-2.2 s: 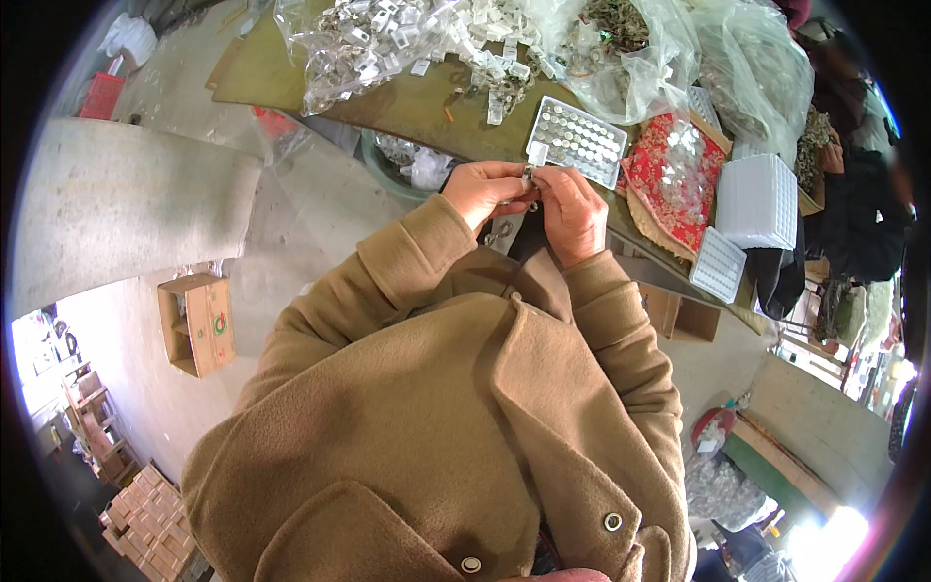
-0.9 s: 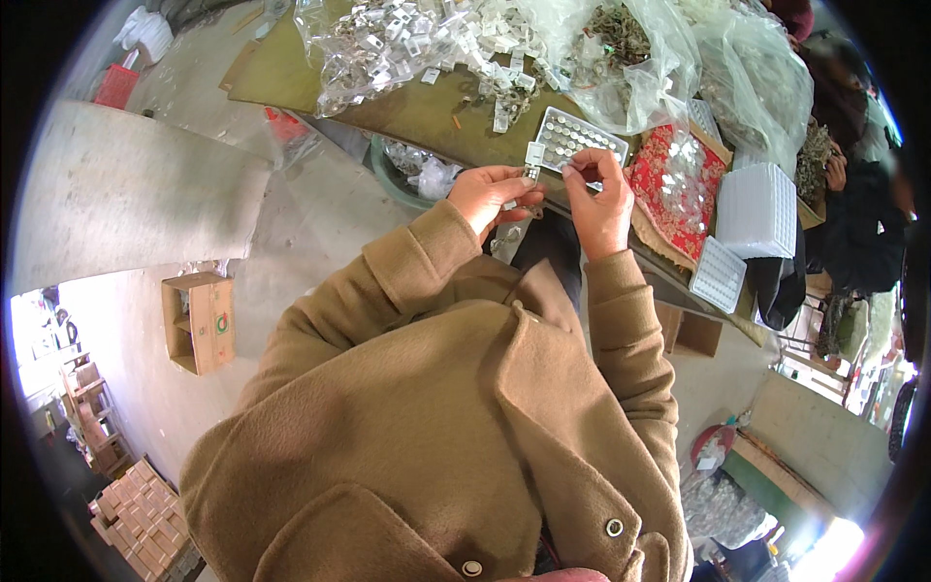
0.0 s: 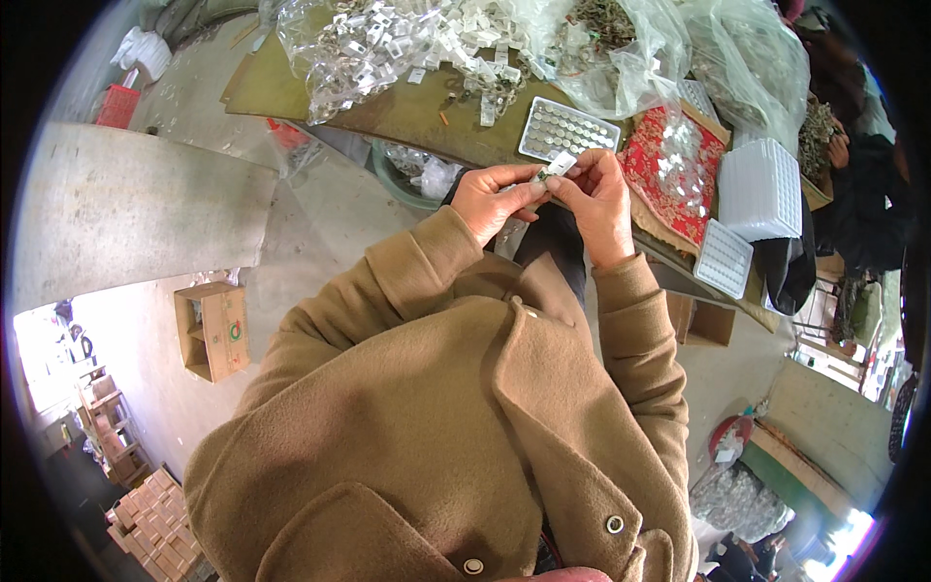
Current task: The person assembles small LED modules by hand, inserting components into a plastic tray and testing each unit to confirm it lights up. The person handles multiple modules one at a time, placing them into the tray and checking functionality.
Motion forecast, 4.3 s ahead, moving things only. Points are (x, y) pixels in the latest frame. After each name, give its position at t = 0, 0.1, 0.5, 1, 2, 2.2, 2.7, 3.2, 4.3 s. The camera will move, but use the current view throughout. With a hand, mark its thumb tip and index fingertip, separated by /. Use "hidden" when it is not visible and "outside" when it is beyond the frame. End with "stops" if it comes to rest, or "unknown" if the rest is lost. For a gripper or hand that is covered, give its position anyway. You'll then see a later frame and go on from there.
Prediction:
LED module in white plastic case: (551, 172) (549, 165) (555, 177) (566, 188) (591, 211) (593, 208) (581, 190) (564, 181) (550, 181)
left hand: (536, 183)/(543, 173) (536, 177)/(546, 173) (536, 175)/(550, 180) (547, 171)/(562, 186) (588, 199)/(597, 220) (584, 194)/(598, 215) (572, 177)/(581, 195) (555, 166)/(564, 186) (544, 174)/(545, 188)
right hand: (555, 178)/(566, 170) (556, 170)/(558, 163) (561, 170)/(540, 172) (575, 202)/(562, 163) (656, 181)/(658, 175) (653, 189)/(648, 183) (599, 196)/(599, 191) (586, 187)/(586, 184) (564, 180)/(559, 175)

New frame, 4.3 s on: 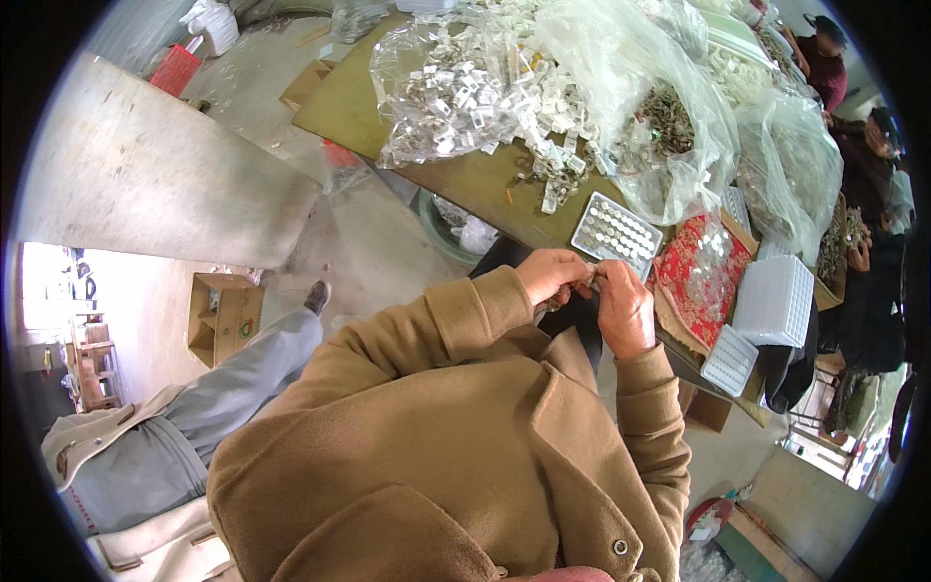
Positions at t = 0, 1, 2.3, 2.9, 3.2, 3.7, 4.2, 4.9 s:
green LED circuit board with coiled wire: hidden hidden (603, 259) (606, 301) (613, 285) (619, 286) (603, 278) (595, 267)
left hand: (589, 266)/(587, 280) (417, 40)/(424, 28) (594, 270)/(594, 261) (594, 293)/(594, 299) (605, 292)/(606, 290) (590, 300)/(590, 298) (542, 203)/(528, 193) (552, 222)/(565, 215)
right hand: (606, 277)/(602, 273) (522, 186)/(528, 183) (613, 269)/(609, 254) (621, 304)/(624, 292) (616, 291)/(619, 287) (621, 289)/(624, 286) (601, 284)/(605, 285) (596, 274)/(599, 272)

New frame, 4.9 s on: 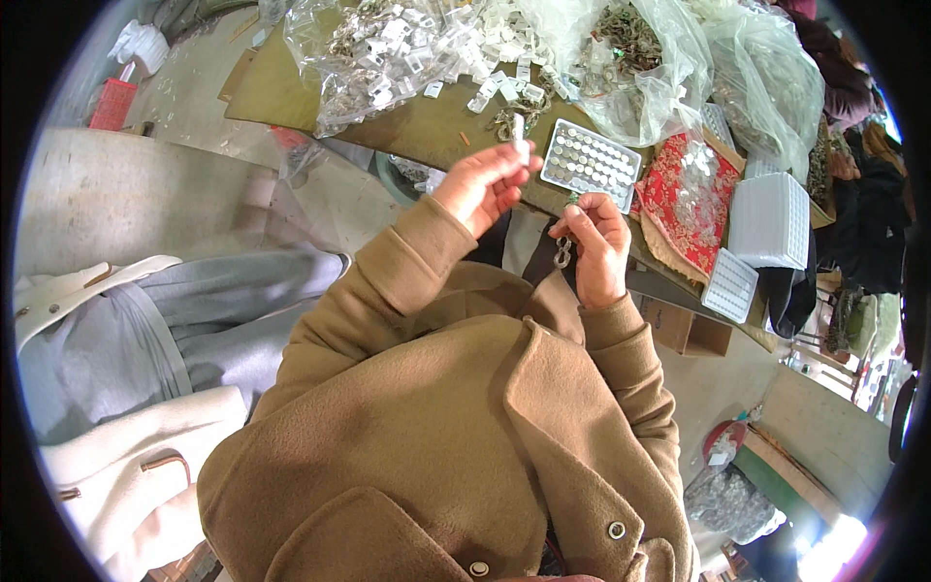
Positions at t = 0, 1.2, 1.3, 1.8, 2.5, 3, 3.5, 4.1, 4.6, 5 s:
green LED circuit board with coiled wire: (572, 201) (581, 223) (579, 222) (561, 235) (550, 217) (542, 196) (528, 197) (532, 191) (536, 192) (528, 189)
white hinged plastic case: (519, 138) (589, 208) (591, 210) (567, 211) (545, 199) (546, 178) (531, 184) (535, 172) (543, 180) (533, 176)
left hand: (515, 158)/(529, 149) (567, 221)/(578, 198) (567, 223)/(578, 201) (555, 215)/(552, 208) (534, 199)/(544, 201) (538, 190)/(546, 192) (527, 196)/(535, 187) (528, 191)/(534, 182) (533, 199)/(541, 187) (525, 188)/(531, 187)
right hand: (574, 208)/(576, 206) (583, 233)/(582, 231) (581, 231)/(581, 230) (573, 237)/(578, 221) (561, 237)/(566, 233) (585, 186)/(584, 180) (576, 178)/(573, 170) (568, 177)/(572, 169) (548, 202)/(550, 194) (566, 185)/(565, 177)

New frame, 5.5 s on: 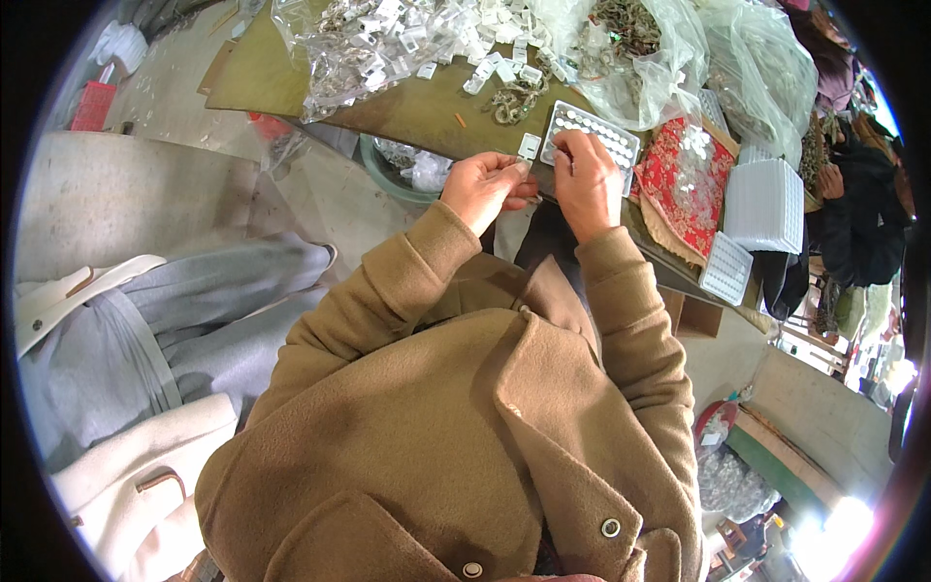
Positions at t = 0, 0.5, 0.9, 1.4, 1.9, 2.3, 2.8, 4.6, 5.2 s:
green LED circuit board with coiled wire: (522, 166) (543, 176) (554, 188) (573, 213) (569, 224) (564, 238) hidden hidden hidden
white hinged plastic case: (528, 150) (548, 164) (564, 178) (586, 198) (582, 211) (568, 213) (585, 218) (584, 195) (563, 191)
left hand: (523, 164)/(526, 167) (540, 183)/(546, 178) (549, 199)/(552, 180) (562, 206)/(572, 205) (556, 209)/(561, 219) (553, 199)/(563, 215) (579, 208)/(585, 216) (578, 183)/(583, 199) (557, 179)/(566, 189)
right hand: (563, 152)/(560, 144) (558, 187)/(559, 181) (562, 197)/(573, 189) (581, 204)/(565, 196) (584, 215)/(568, 198) (569, 233)/(575, 198) (637, 221)/(639, 206) (602, 199)/(599, 194) (580, 194)/(578, 188)

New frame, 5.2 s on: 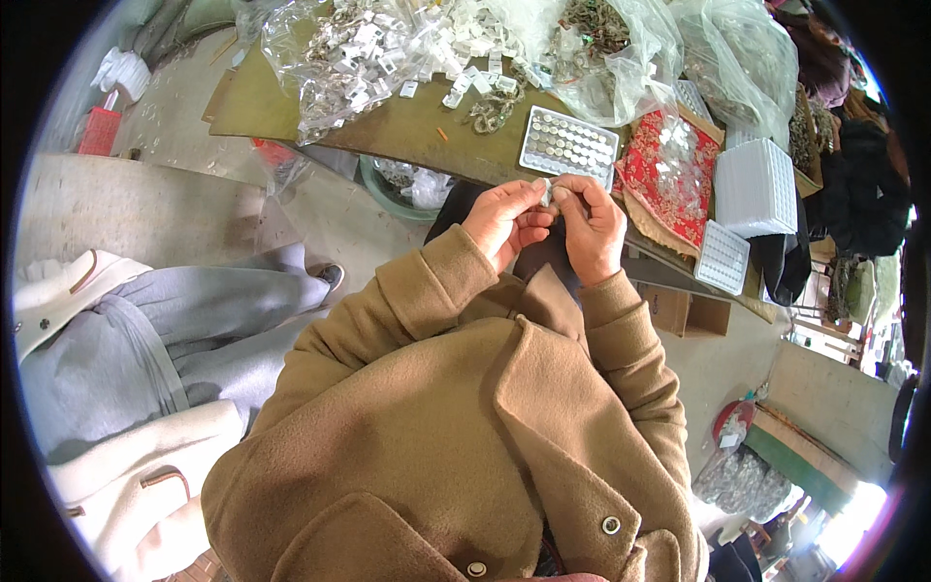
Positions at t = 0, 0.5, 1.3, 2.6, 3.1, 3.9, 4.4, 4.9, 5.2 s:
white hinged plastic case: (544, 192) (556, 198) (594, 209) (529, 181) (440, 144) hidden hidden hidden hidden
green LED circuit board with coiled wire: hidden hidden hidden hidden hidden (495, 124) (546, 153) (561, 181) (565, 192)
left hand: (537, 181)/(547, 191) (551, 189)/(559, 201) (589, 197)/(593, 211) (524, 176)/(533, 182) (437, 144)/(451, 141) (462, 115)/(476, 112) (515, 160)/(520, 159) (550, 184)/(550, 188) (556, 187)/(555, 192)
right hand: (561, 193)/(558, 189) (652, 190)/(657, 194) (626, 208)/(622, 207) (547, 178)/(541, 176) (482, 118)/(481, 113) (518, 124)/(503, 110) (564, 152)/(548, 138) (573, 191)/(566, 179) (581, 195)/(570, 181)

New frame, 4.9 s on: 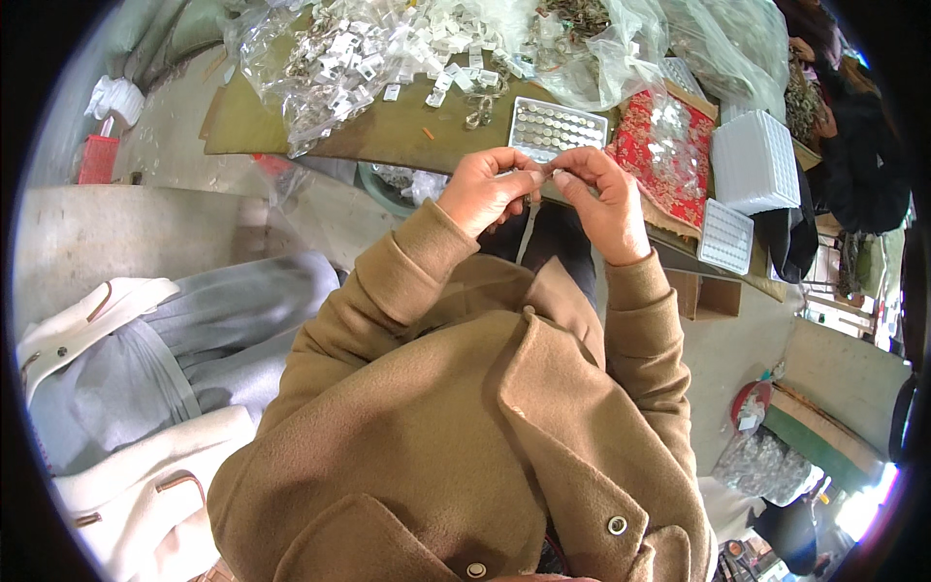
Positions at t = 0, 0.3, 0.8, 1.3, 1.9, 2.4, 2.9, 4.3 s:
green LED circuit board with coiled wire: (548, 170) (554, 180) (563, 178) (574, 177) (581, 189) (578, 185) (558, 163) (525, 149)
white hinged plastic case: hidden hidden hidden hidden (439, 93) (439, 93) (439, 93) (527, 137)
left hand: (538, 173)/(538, 178) (543, 176)/(544, 181) (547, 179)/(546, 183) (555, 187)/(554, 188) (541, 195)/(550, 190) (566, 192)/(564, 186) (545, 169)/(546, 165) (515, 161)/(527, 151)
right hand: (561, 179)/(554, 167) (570, 182)/(558, 169) (580, 178)/(566, 161) (587, 181)/(574, 160) (590, 199)/(582, 176) (587, 195)/(585, 170) (561, 169)/(566, 163) (529, 156)/(530, 154)

